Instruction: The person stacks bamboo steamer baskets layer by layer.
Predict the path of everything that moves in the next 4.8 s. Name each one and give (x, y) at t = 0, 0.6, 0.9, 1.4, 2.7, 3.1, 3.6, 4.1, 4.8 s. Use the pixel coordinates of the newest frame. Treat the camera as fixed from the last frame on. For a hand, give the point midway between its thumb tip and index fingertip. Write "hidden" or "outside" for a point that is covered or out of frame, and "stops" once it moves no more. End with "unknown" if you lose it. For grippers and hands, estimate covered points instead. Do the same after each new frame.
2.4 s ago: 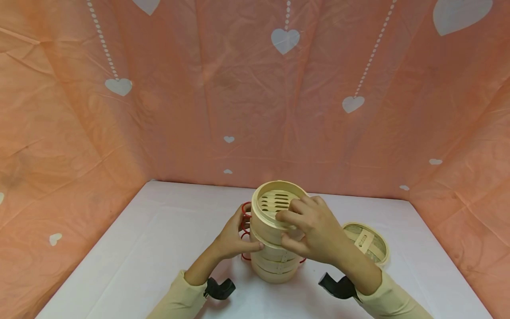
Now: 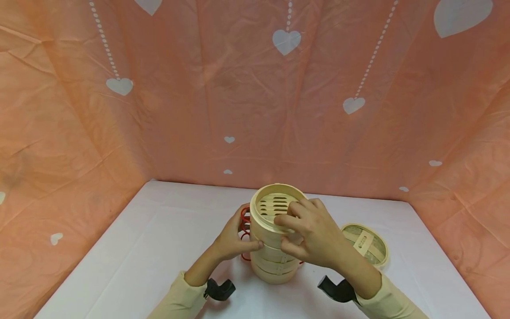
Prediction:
left hand: (258, 223) (257, 224) (258, 223) (257, 223) (254, 211) (255, 212) (256, 213) (256, 213) (258, 207)
right hand: (277, 232) (276, 233) (277, 232) (275, 232) (325, 216) (333, 224) (338, 238) (341, 249) (345, 260)

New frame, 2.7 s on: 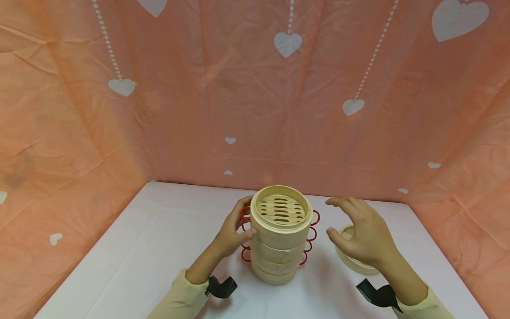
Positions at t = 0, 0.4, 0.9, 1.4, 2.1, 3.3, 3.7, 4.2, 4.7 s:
woven bamboo steamer lid: (359, 250) (359, 250) (359, 250) (359, 250) (361, 247) (361, 246) (361, 245) (357, 232) (353, 218)
right hand: (326, 216) (333, 224) (338, 238) (341, 250) (345, 261) (348, 260) (348, 255) (347, 242) (345, 228)

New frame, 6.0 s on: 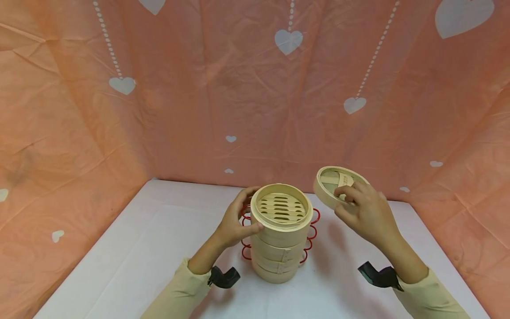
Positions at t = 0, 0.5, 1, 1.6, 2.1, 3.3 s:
woven bamboo steamer lid: (341, 190) (331, 183) (310, 181) (289, 191) (284, 197) (281, 201)
right hand: (336, 202) (326, 196) (309, 198) (291, 211) (284, 217) (281, 222)

